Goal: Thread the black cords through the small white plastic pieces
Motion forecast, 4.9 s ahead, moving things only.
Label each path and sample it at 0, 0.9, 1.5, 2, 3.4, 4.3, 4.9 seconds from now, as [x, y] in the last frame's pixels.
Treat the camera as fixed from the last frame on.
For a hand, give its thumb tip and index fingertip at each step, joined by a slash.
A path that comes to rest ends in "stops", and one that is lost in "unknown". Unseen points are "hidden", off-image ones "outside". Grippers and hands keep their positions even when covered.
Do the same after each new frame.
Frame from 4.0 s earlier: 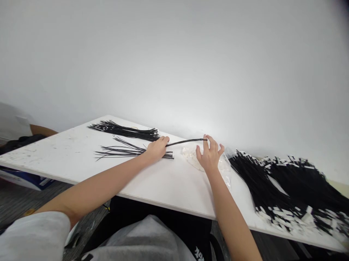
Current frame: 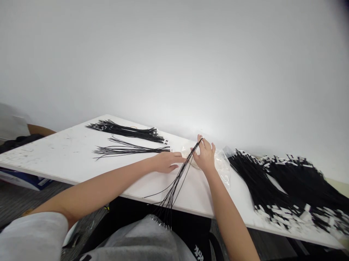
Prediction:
bunch of black cords with a white connector: [177, 179] [176, 176] [180, 171] [189, 165] [192, 166] [194, 166] [196, 166]
left hand: [176, 166]/[187, 163] [183, 172]/[182, 166] [182, 181]/[183, 173] [178, 186]/[184, 176] [178, 192]/[192, 179] [182, 194]/[188, 191] [182, 190]/[195, 187]
right hand: [194, 148]/[199, 135] [192, 148]/[198, 136] [199, 146]/[206, 135] [204, 145]/[214, 134] [207, 145]/[218, 136] stops

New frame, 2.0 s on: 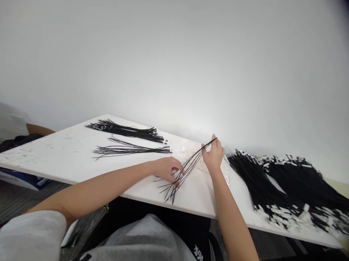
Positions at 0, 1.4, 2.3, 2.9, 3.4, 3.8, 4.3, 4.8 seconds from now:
bunch of black cords with a white connector: [189, 165] [192, 166] [194, 166] [196, 166] [197, 164] [203, 162] stops
left hand: [178, 186]/[184, 175] [178, 192]/[192, 179] [182, 194]/[188, 190] [182, 189]/[195, 187] [179, 186]/[179, 192] [177, 190]/[178, 191] [179, 205]/[182, 192] [182, 201]/[182, 192]
right hand: [204, 145]/[214, 134] [207, 145]/[218, 136] [207, 145]/[218, 136] [207, 145]/[219, 136] [208, 145]/[221, 136] [215, 144]/[229, 137] stops

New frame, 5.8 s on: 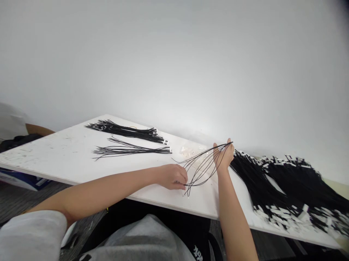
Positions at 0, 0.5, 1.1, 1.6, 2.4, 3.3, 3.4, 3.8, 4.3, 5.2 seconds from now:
bunch of black cords with a white connector: [204, 165] [204, 165] [204, 165] [204, 165] [203, 165] [191, 171] [188, 173] [185, 178] [203, 172] [184, 180]
left hand: [186, 190]/[182, 191] [185, 190]/[178, 189] [185, 189]/[174, 185] [185, 192]/[174, 186] [183, 194]/[181, 181] [184, 164]/[186, 159] [183, 163]/[186, 159] [184, 164]/[186, 162] [186, 167]/[188, 164] [181, 153]/[184, 157]
right hand: [216, 144]/[230, 138] [216, 144]/[230, 138] [216, 144]/[230, 138] [216, 144]/[230, 138] [215, 145]/[229, 137] [204, 146]/[210, 135] [201, 148]/[205, 136] [195, 150]/[196, 139] [202, 149]/[198, 140] [186, 159]/[185, 142]

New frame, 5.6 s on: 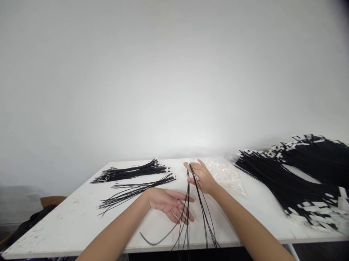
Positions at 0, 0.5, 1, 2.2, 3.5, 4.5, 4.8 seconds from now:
bunch of black cords with a white connector: [195, 210] [185, 215] [183, 213] [187, 218] [187, 220] stops
left hand: [182, 205]/[195, 204] [180, 184]/[180, 178] [177, 177]/[178, 171] [179, 178]/[181, 180] [182, 179]/[184, 182] stops
right hand: [187, 180]/[183, 164] [178, 196]/[173, 174] [184, 189]/[178, 177] [206, 164]/[205, 164] [195, 177]/[195, 166] [195, 172]/[199, 167] [195, 180]/[195, 167]

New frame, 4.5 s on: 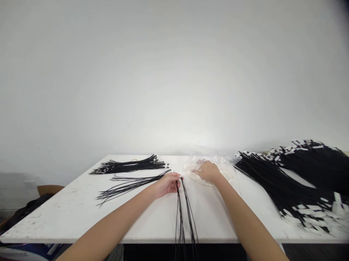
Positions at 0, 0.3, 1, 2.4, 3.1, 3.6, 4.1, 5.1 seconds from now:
small white plastic piece: hidden hidden hidden [200, 169] [187, 173] [185, 173] [183, 176] [181, 176]
right hand: [193, 170]/[198, 165] [193, 177]/[194, 164] [196, 178]/[196, 167] [200, 169]/[201, 172] [186, 176]/[187, 173] [185, 175]/[187, 176] [175, 190]/[185, 179] [184, 176]/[182, 176]

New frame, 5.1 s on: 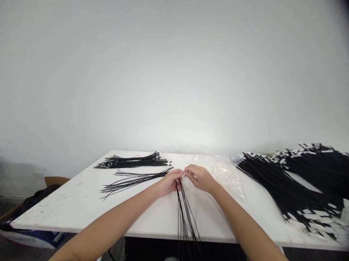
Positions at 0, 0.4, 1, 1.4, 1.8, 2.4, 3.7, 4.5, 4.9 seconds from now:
bunch of black cords with a white connector: [185, 215] [185, 215] [186, 215] [185, 218] [186, 221] stops
right hand: [188, 174]/[185, 173] [188, 174]/[185, 173] [188, 174]/[184, 172] [188, 176]/[183, 174] [187, 174]/[185, 170] [184, 183]/[183, 181] [182, 186]/[186, 188] [182, 178]/[183, 183] [182, 187]/[177, 185]

